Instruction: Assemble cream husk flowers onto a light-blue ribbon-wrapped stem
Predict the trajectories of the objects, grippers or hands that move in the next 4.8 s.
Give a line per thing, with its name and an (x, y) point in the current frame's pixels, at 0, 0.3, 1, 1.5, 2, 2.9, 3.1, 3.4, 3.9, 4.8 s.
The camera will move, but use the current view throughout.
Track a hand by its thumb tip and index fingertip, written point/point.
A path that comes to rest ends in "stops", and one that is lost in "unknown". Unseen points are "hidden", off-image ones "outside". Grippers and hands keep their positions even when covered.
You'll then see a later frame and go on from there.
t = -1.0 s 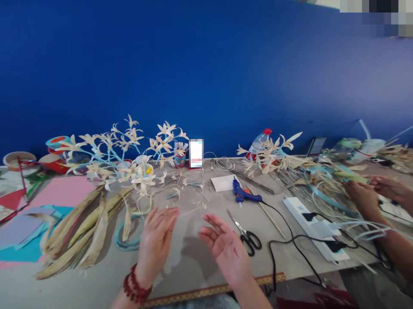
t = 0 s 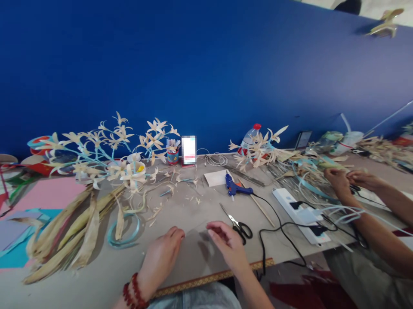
thin metal wire: (195, 228) (196, 229) (200, 231) (203, 232) (186, 236) (213, 223) (195, 230) (192, 227) (191, 208) (195, 211)
left hand: (179, 237)/(186, 240) (178, 240)/(187, 241) (181, 247)/(185, 239) (199, 236)/(205, 237) (141, 242)/(139, 256) (116, 290)/(114, 263) unknown
right hand: (210, 231)/(208, 226) (205, 224)/(206, 220) (218, 214)/(219, 216) (212, 224)/(214, 224) (234, 220)/(234, 222) (258, 223)/(259, 226) (234, 218)/(234, 221) (205, 216)/(206, 220) (198, 201)/(195, 201) (196, 202)/(197, 206)

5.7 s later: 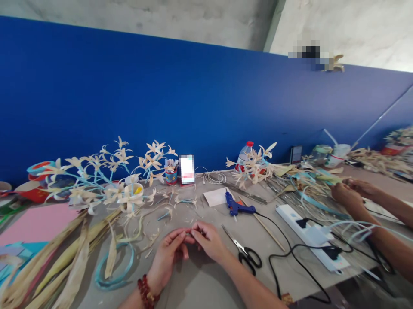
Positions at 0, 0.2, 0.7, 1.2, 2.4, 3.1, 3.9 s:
left hand: (186, 233)/(191, 231) (186, 233)/(191, 231) (186, 234)/(190, 231) (184, 232)/(188, 232) (194, 240)/(192, 247) (193, 239)/(190, 245) (179, 233)/(170, 209)
right hand: (192, 230)/(194, 238) (192, 231)/(193, 237) (198, 229)/(200, 234) (190, 230)/(191, 237) (194, 225)/(196, 229) (197, 222)/(200, 233) (203, 220)/(217, 199)

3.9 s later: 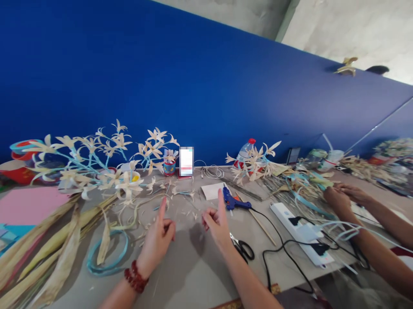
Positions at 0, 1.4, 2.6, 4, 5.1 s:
thin metal wire: hidden (165, 278) (177, 254) (175, 246) (174, 244)
left hand: (178, 224)/(169, 199) (181, 242)/(178, 247) (178, 250)/(178, 255) (176, 250)/(176, 254) (176, 250)/(176, 258)
right hand: (203, 212)/(217, 193) (220, 238)/(218, 234) (220, 260)/(216, 234) (208, 250)/(204, 249) (191, 242)/(188, 249)

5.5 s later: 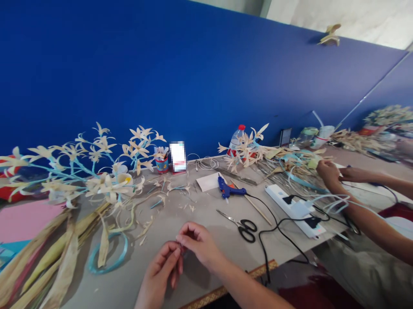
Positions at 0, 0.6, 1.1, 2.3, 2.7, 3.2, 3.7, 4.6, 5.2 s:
blue hot glue gun: (228, 190) (228, 190) (228, 190) (226, 189) (227, 188) (226, 187) (228, 179) (193, 217) (201, 216)
thin metal wire: (179, 245) (180, 243) (175, 234) (169, 226) (169, 226) (171, 223) (172, 226) (169, 225) (174, 223)
left hand: (180, 248)/(183, 256) (181, 249)/(183, 255) (173, 234)/(177, 238) (171, 237)/(174, 231) (170, 236)/(174, 227) (171, 236)/(175, 229) (172, 237)/(176, 232) (167, 236)/(173, 233) (170, 234)/(175, 228)
right hand: (178, 236)/(182, 239) (182, 226)/(185, 233) (197, 224)/(196, 225) (238, 195)/(228, 185) (237, 193)/(226, 184) (236, 193)/(225, 186) (231, 184)/(226, 177) (191, 226)/(190, 229) (198, 224)/(198, 218)

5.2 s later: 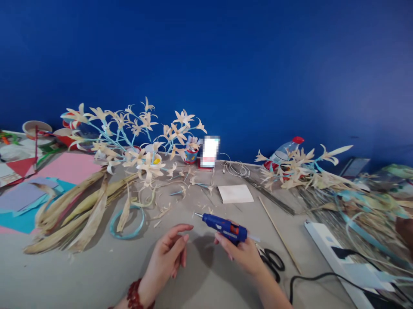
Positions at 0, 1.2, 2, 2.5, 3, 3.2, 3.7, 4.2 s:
blue hot glue gun: (225, 228) (243, 202) (246, 205) stops
cream husk flower with short blue stem: (206, 209) (206, 209) (198, 183) (208, 188) (208, 207) (207, 210) (203, 210) (207, 209)
left hand: (187, 233)/(191, 227) (191, 235)/(193, 236) (197, 221)/(195, 221) (190, 217)/(192, 216) (195, 233)/(199, 223) (197, 232)/(201, 226) (195, 222)/(194, 229) (197, 224)/(198, 232)
right hand: (218, 235)/(218, 227) (251, 213)/(248, 202) (197, 180)/(198, 175) (205, 189)/(208, 191) (208, 211)/(209, 212) (208, 212)/(209, 214) (204, 219)/(203, 215) (203, 217)/(204, 219)

